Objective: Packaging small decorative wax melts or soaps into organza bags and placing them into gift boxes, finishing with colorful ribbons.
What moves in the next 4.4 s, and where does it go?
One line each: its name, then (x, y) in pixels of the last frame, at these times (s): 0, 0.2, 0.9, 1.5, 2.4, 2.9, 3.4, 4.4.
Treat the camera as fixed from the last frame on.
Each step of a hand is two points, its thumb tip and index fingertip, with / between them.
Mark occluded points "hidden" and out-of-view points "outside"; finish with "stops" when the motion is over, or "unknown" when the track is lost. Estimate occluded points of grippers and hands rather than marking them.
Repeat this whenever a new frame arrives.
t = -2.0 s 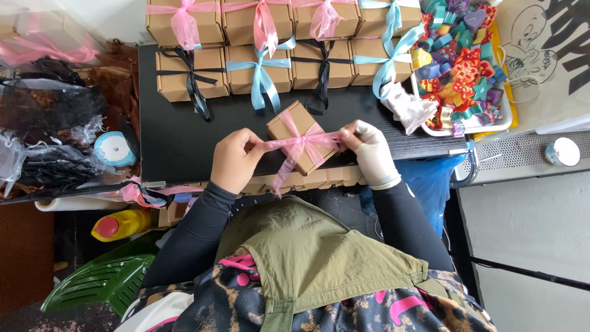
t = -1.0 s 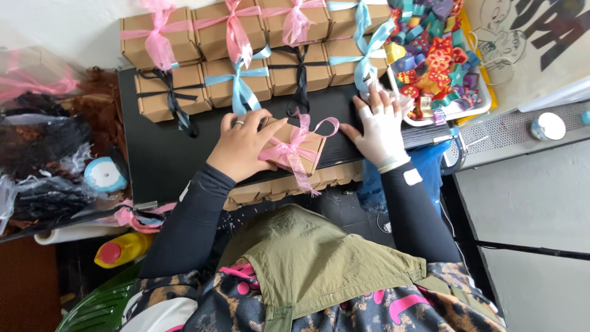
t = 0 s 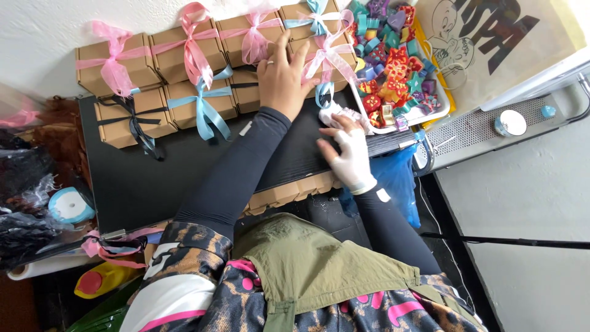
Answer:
white wiping cloth: (339, 115) (329, 125) (318, 120) (340, 126) stops
left hand: (316, 82)/(305, 42) (317, 87)/(306, 49) (307, 87)/(311, 61) (313, 94)/(308, 61) (283, 136)/(255, 107) (197, 171)/(184, 161) (196, 172)/(192, 168) (199, 172)/(196, 169)
right hand: (320, 144)/(324, 132) (333, 119)/(339, 117) (324, 96)/(333, 96) (357, 91)/(369, 92) (362, 68)/(366, 46) (312, 182)/(311, 179) (287, 192)/(294, 190) (306, 203)/(297, 200)

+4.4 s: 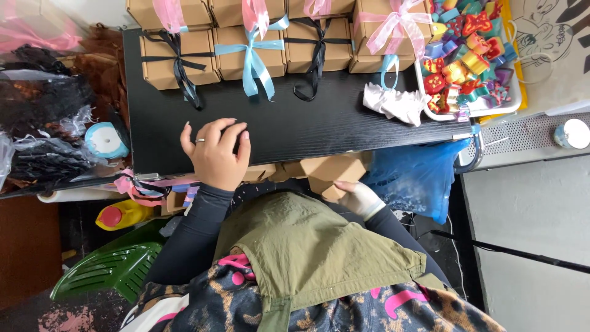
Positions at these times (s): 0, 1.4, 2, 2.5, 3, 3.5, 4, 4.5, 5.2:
open cardboard box with hinged lid: (333, 173) (279, 88) stops
bunch of dark shredded paper filler: hidden hidden (360, 200) (364, 184) (363, 185) (361, 187) (369, 182) (366, 183) (399, 198)
blue plastic bag: (415, 178) (405, 176) (401, 178) (403, 177) (415, 170) (415, 170) (415, 170) (415, 170) (409, 172)
left hand: (244, 132)/(242, 129) (260, 142)/(260, 144) (351, 205)/(350, 198) (346, 194)/(353, 179) (354, 197)/(353, 166) (353, 192)/(348, 185) (356, 192)/(357, 178) (352, 194)/(357, 185) (358, 214)/(368, 206)
right hand: (339, 182)/(329, 177) (390, 181)/(388, 185) (367, 170)/(355, 173) (346, 200)/(344, 197) (368, 182)/(368, 170) (364, 190)/(366, 180) (382, 184)/(375, 170) (385, 171)/(375, 174) (421, 187)/(414, 178)

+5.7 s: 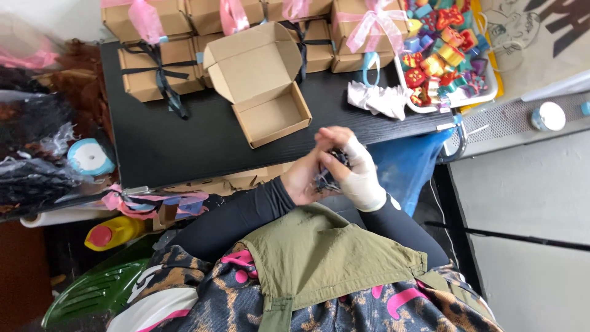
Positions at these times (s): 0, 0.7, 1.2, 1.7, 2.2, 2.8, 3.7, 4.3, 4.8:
white wiping cloth: (377, 99) (377, 99) (377, 99) (377, 99) (377, 99) (377, 99) (377, 99) (365, 96) (381, 127)
open cardboard box with hinged lid: (261, 87) (261, 87) (269, 94) (268, 102) (269, 102) (269, 106) (269, 104) (274, 104) (273, 95)
bunch of dark shredded paper filler: (332, 170) (289, 145) (249, 123) (245, 131) (260, 134) (269, 134) (269, 134) (277, 124) (277, 124)
left hand: (323, 138)/(353, 158) (276, 140)/(297, 132) (263, 120)/(244, 90) (246, 139)/(233, 133) (266, 158)/(243, 151) (274, 159)/(257, 149) (267, 161)/(251, 142) (267, 158)/(258, 149) (273, 154)/(269, 146)
right hand: (324, 157)/(321, 133) (276, 148)/(261, 123) (288, 157)/(285, 146) (279, 161)/(282, 136) (269, 174)/(278, 137) (283, 177)/(284, 146) (289, 164)/(290, 135) (359, 116)/(368, 104) (371, 124)/(385, 124)

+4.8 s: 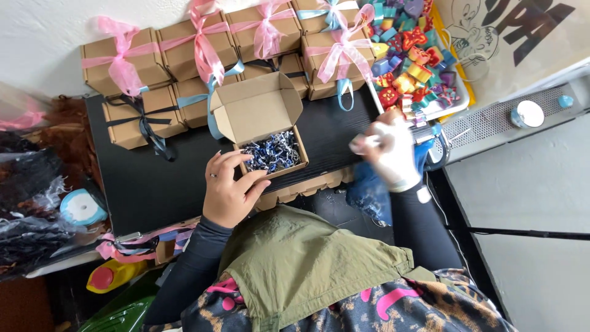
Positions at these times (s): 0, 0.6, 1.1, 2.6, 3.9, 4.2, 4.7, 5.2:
white wiping cloth: (367, 144) (422, 103) (401, 128) (298, 199) (287, 183) (296, 216) (300, 201) (384, 127)
red and yellow star wax melt: hidden hidden (402, 90) (285, 215) (276, 186) (275, 188) (281, 203) (202, 170)
left hand: (267, 181)/(263, 174) (269, 186)/(262, 170) (262, 182)/(252, 165) (285, 222)/(289, 172) (291, 194)/(284, 177) (279, 203)/(281, 181) (279, 205)/(275, 189) (211, 179)/(191, 167)
right hand: (357, 142)/(371, 141) (413, 71)/(442, 83) (391, 104)/(418, 88) (302, 209)/(300, 200) (294, 194)/(289, 177) (301, 219)/(289, 212) (304, 194)/(287, 192) (390, 96)/(396, 95)

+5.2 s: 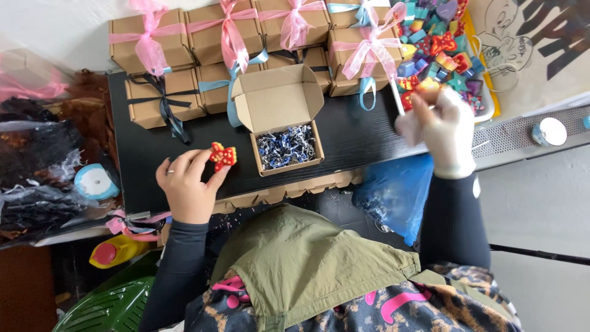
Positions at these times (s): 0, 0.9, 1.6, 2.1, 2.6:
white wiping cloth: (408, 127) (435, 89) (337, 206) (304, 184) (313, 176)
left hand: (227, 167)/(208, 153) (229, 170)/(202, 140) (307, 201)/(309, 181) (295, 197)/(293, 158) (305, 199)/(292, 153)
right hand: (415, 97)/(421, 97) (424, 61)/(439, 70) (320, 176)/(318, 197) (305, 207)/(294, 178) (300, 192)/(300, 174)

